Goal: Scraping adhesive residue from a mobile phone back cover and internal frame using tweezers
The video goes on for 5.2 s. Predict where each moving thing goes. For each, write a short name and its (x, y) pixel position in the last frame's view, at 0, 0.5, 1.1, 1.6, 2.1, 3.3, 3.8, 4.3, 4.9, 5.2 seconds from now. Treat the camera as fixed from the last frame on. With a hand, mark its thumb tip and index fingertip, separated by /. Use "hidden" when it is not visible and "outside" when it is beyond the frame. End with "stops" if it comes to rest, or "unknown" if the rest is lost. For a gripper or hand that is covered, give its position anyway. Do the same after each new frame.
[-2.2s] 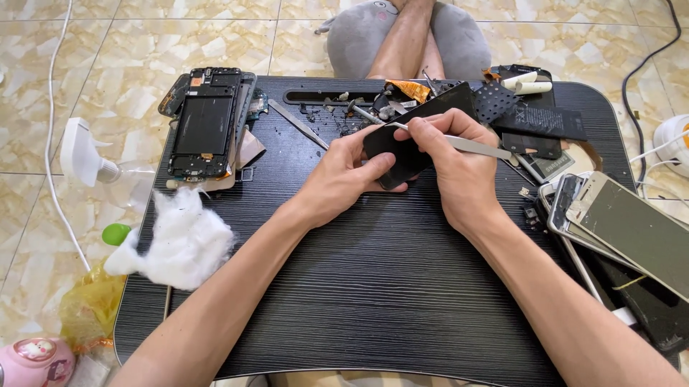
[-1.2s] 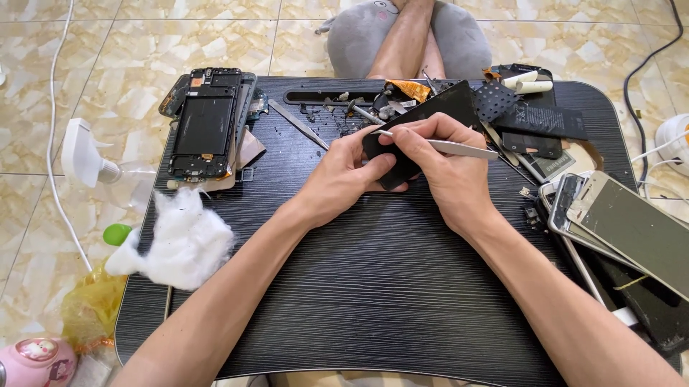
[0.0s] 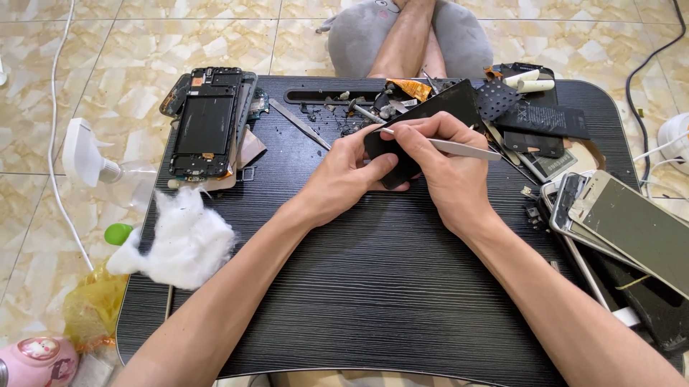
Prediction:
black phone back cover: (423, 134) (422, 133) (422, 132) (422, 132) (414, 151) (404, 182) stops
left hand: (393, 155)/(404, 132) (394, 156)/(405, 133) (396, 153)/(408, 131) (404, 169)/(409, 127) (386, 146)/(388, 139) (386, 141)/(390, 157) stops
right hand: (392, 129)/(401, 140) (388, 135)/(395, 142) (382, 139)/(389, 146) (384, 138)/(391, 146) (402, 127)/(414, 129) (398, 127)/(410, 134) (385, 134)/(398, 136) (397, 126)/(405, 129) (393, 125)/(401, 129) (390, 133)/(395, 137)

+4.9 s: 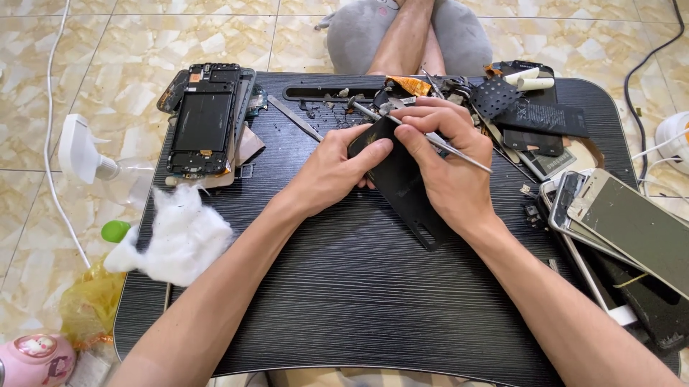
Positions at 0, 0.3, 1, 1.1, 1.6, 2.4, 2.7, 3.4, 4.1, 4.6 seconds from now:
metal tweezers: (440, 144) (435, 149) (444, 143) (434, 149) (437, 149) (443, 149) (450, 151) (443, 157) (469, 145) (454, 154)
black phone back cover: (403, 181) (402, 183) (403, 182) (402, 182) (402, 183) (401, 184) (401, 182) (403, 184) (408, 169) (404, 159)
left hand: (389, 142)/(388, 160) (389, 143)/(387, 161) (390, 142)/(388, 160) (390, 141)/(388, 159) (389, 143)/(387, 162) (386, 145)/(386, 162) (387, 144)/(387, 160) (387, 143)/(392, 133) (357, 118)/(377, 131) (341, 103)/(347, 111)
right hand: (393, 124)/(401, 128) (390, 132)/(395, 135) (397, 123)/(402, 125) (389, 132)/(393, 132) (391, 131)/(396, 133) (395, 127)/(399, 124) (407, 121)/(408, 129) (394, 134)/(401, 141) (431, 106)/(428, 111) (422, 137)/(420, 125)

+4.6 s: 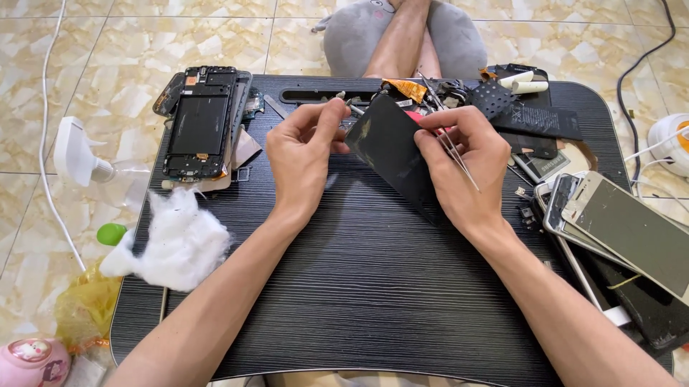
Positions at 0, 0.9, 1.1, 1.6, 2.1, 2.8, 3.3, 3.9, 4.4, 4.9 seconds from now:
metal tweezers: (454, 154) (449, 156) (448, 156) (455, 157) (443, 158) (431, 150) (424, 158) (429, 154) (446, 144) (445, 146)
black phone back cover: (404, 159) (386, 193) (388, 187) (371, 156) (379, 173) (380, 190) (377, 190) (378, 191) (381, 181) (378, 182)
left hand: (341, 102)/(347, 110) (377, 130)/(384, 123) (379, 129)/(382, 123) (378, 130)/(366, 112) (376, 140)/(384, 125) (393, 187)/(403, 137) (385, 185)/(395, 136) (398, 189)/(406, 137) (390, 170)/(397, 130) (388, 170)/(394, 126)
right hand: (422, 137)/(420, 125) (403, 128)/(410, 135) (423, 114)/(418, 129) (426, 123)/(422, 106) (410, 130)/(427, 124) (397, 138)/(404, 136) (387, 146)/(394, 150) (392, 145)/(402, 146) (410, 129)/(419, 130) (409, 128)/(418, 132)

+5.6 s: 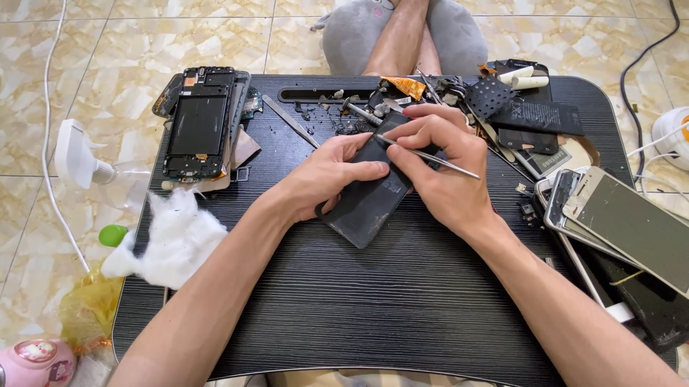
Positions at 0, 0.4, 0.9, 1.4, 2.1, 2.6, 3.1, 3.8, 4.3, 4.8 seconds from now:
metal tweezers: (428, 157) (436, 145) (424, 159) (421, 166) (438, 149) (438, 141) (425, 153) (436, 163) (453, 154) (428, 165)
black phone back cover: (374, 182) (375, 183) (373, 181) (374, 181) (376, 184) (375, 183) (373, 177) (363, 171) (370, 159) (341, 144)
left hand: (381, 170)/(391, 144) (384, 170)/(391, 147) (382, 169)/(393, 145) (383, 169)/(391, 146) (386, 174)/(395, 150) (385, 176)/(394, 149) (384, 169)/(389, 138) (352, 111)/(358, 138) (388, 148)/(356, 94) (330, 87)/(387, 119)
right hand: (388, 144)/(400, 149) (399, 133)/(408, 138) (383, 149)/(392, 156) (381, 156)/(389, 166) (401, 136)/(408, 141) (403, 125)/(412, 130) (388, 139)/(398, 141) (394, 139)/(407, 123) (416, 119)/(422, 104) (399, 138)/(399, 94)

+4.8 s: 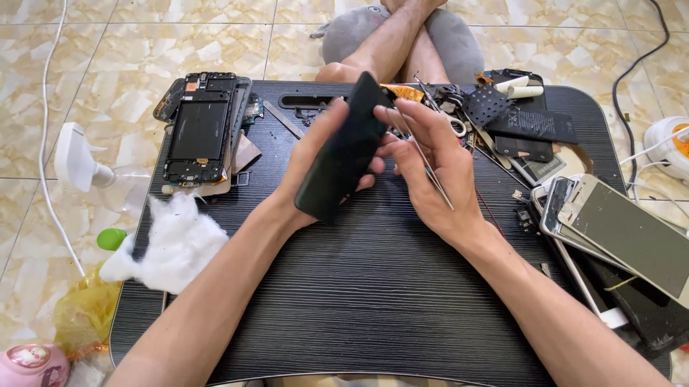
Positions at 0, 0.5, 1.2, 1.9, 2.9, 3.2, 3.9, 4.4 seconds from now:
metal tweezers: (427, 168) (452, 154) (399, 175) (402, 167) (402, 168) (403, 167) (408, 166) (416, 161)
black phone back cover: (344, 147) (368, 153) (344, 148) (310, 147) (295, 158) stops
black phone screen assembly: (200, 128) (200, 128) (200, 128) (200, 128) (212, 90) (287, 85) (319, 114) (339, 120)
left hand: (331, 91)/(386, 122) (366, 136)/(365, 113) (341, 114)/(313, 105) (337, 140)/(283, 100) (235, 89)/(207, 69) (255, 70)/(286, 69) (319, 103)/(319, 98) (350, 120)/(329, 96)
right hand: (399, 141)/(399, 98) (420, 120)/(426, 114) (367, 162)/(369, 147) (376, 157)/(373, 146) (379, 163)/(375, 151) (381, 164)/(379, 152) (385, 156)/(379, 146) (391, 144)/(376, 141)

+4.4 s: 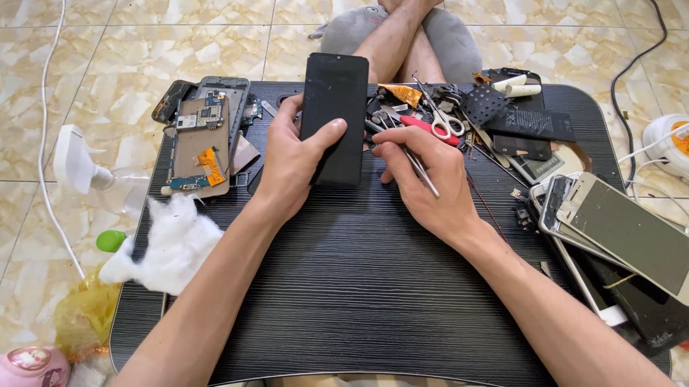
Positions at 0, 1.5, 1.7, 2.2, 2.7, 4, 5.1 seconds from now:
metal tweezers: (412, 160) (411, 165) (412, 162) (412, 160) (410, 159) (411, 159) (445, 152)
black phone screen assembly: (334, 119) (307, 133) (295, 142) (289, 150) stops
thin black inner phone frame: (170, 102) (170, 102) (170, 102) (170, 102) (171, 101) (113, 78) (379, 136)
left hand: (345, 120)/(325, 95) (352, 130)/(282, 84) (330, 158)/(280, 96) (327, 140)/(274, 116) (145, 106)/(146, 112) (104, 95)/(104, 80) (373, 124)/(381, 107)
right hand: (387, 143)/(372, 141) (387, 151)/(379, 135) (387, 151)/(381, 134) (386, 151)/(380, 138) (386, 152)/(380, 138) (385, 154)/(381, 140) (403, 141)/(412, 121)

